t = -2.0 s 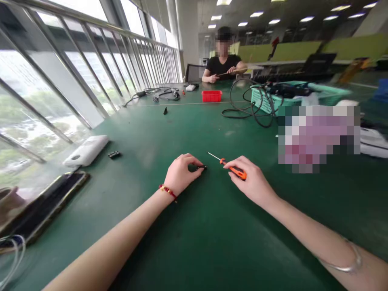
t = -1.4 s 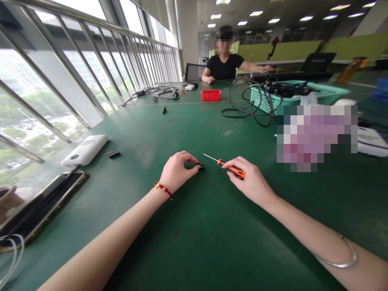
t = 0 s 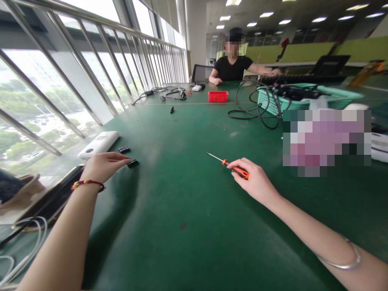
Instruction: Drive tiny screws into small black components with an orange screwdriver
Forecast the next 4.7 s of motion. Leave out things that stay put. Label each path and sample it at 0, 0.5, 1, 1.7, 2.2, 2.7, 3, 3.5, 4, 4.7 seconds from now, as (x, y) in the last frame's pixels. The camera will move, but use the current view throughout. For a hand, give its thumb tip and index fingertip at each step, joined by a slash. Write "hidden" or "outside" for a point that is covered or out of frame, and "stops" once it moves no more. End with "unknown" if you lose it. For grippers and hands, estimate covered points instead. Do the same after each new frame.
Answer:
orange screwdriver: (233, 167) (233, 168) (244, 160) (265, 165) (259, 165) (257, 166) (257, 168) (257, 170) (257, 173) (254, 169)
small black component: (133, 163) (135, 162) (199, 172) (223, 175) (219, 171) stops
left hand: (130, 162)/(127, 160) (134, 164)/(131, 163) (198, 174)/(199, 173) (221, 178)/(221, 177) (217, 174)/(218, 174) stops
right hand: (235, 174)/(229, 170) (235, 174)/(228, 170) (242, 165)/(238, 160) (264, 157)/(267, 162) (255, 162)/(261, 161) (253, 163)/(259, 163) (253, 164)/(259, 164) (253, 167)/(258, 169) (253, 167)/(253, 167) (247, 173)/(256, 151)

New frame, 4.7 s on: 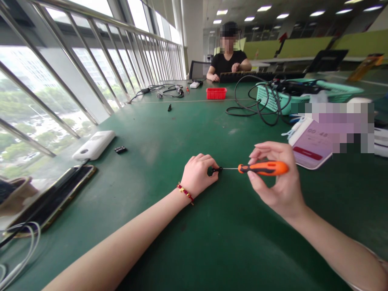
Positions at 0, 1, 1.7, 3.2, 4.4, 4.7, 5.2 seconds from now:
orange screwdriver: (256, 168) (253, 165) (254, 175) (250, 163) (254, 175) stops
right hand: (248, 172)/(258, 149) (246, 171)/(252, 148) (243, 172)/(245, 161) (246, 170)/(258, 146) (246, 170)/(249, 160) (244, 171)/(249, 157) (246, 169)/(247, 169)

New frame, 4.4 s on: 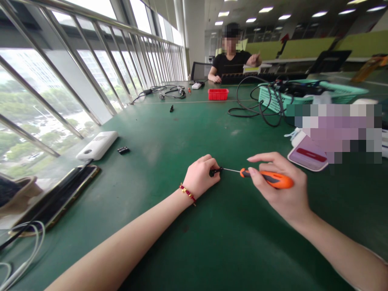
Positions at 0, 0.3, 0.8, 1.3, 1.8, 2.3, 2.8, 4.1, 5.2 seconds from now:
orange screwdriver: (258, 176) (256, 176) (259, 176) (258, 177) (258, 175) (255, 169) (257, 176) (252, 171) (252, 170)
right hand: (249, 171)/(252, 161) (247, 173)/(253, 158) (250, 170)/(250, 170) (249, 174)/(249, 166) (248, 172)/(252, 155) (248, 174)/(260, 146) (247, 174)/(257, 146) (245, 172)/(256, 149) (244, 171)/(251, 152)

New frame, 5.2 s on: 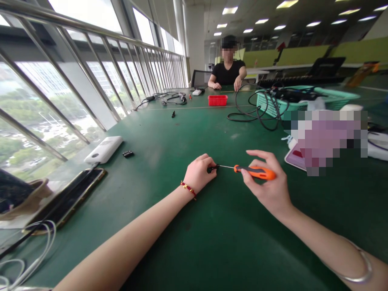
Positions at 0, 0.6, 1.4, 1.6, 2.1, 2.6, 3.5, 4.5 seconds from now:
orange screwdriver: (249, 171) (249, 178) (247, 179) (246, 178) (247, 177) (246, 179) (242, 181) (242, 181)
right hand: (242, 172)/(248, 154) (245, 175)/(250, 180) (243, 175)/(247, 180) (242, 176)/(245, 179) (242, 176)/(246, 180) (241, 176)/(245, 180) (235, 183)/(241, 163) (237, 182)/(237, 166)

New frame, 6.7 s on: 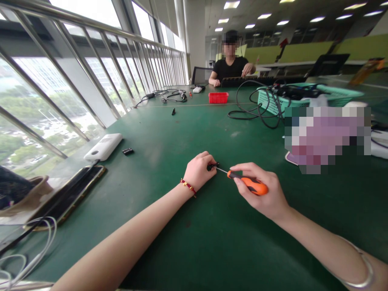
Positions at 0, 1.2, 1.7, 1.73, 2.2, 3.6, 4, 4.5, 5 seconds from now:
orange screwdriver: (242, 180) (225, 157) (228, 158) (228, 158) (227, 161) (237, 152) (236, 154) stops
small black component: (216, 165) (219, 164) (220, 163) (220, 163) (220, 168) (218, 165) (163, 166) (144, 171) (144, 170)
left hand: (213, 169)/(215, 168) (217, 166)/(217, 166) (217, 165)/(218, 164) (217, 165)/(218, 164) (217, 170)/(218, 169) (215, 169)/(216, 169) (165, 172)/(163, 172) (146, 172)/(141, 172) (144, 173)/(139, 171)
right hand: (237, 181)/(233, 175) (223, 166)/(220, 162) (225, 165)/(223, 161) (225, 165)/(223, 161) (225, 170)/(221, 166) (233, 157)/(231, 155) (233, 159)/(230, 158) stops

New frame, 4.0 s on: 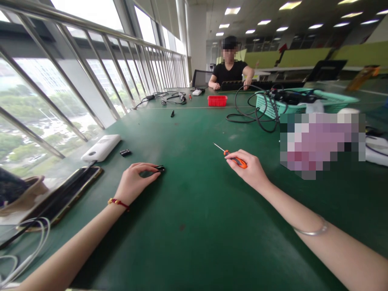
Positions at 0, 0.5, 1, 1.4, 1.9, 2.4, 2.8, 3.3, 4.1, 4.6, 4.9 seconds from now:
orange screwdriver: (233, 158) (232, 159) (231, 159) (231, 160) (231, 157) (224, 163) (223, 164) (223, 164) (223, 164) (246, 155) (250, 167)
small black component: (160, 168) (141, 173) (141, 171) (142, 171) (199, 172) (217, 169) stops
left hand: (161, 174)/(159, 174) (142, 174)/(137, 173) (141, 174)/(136, 172) (142, 175)/(137, 172) (197, 174)/(198, 173) (215, 171)/(217, 170) stops
right hand: (229, 162)/(226, 161) (229, 163)/(226, 162) (229, 163)/(225, 163) (229, 163)/(225, 163) (229, 166)/(225, 160) (221, 172)/(219, 169) (221, 171)/(219, 170) (221, 170)/(219, 170) (221, 171)/(219, 171) (242, 158)/(241, 156) (246, 163)/(248, 169)

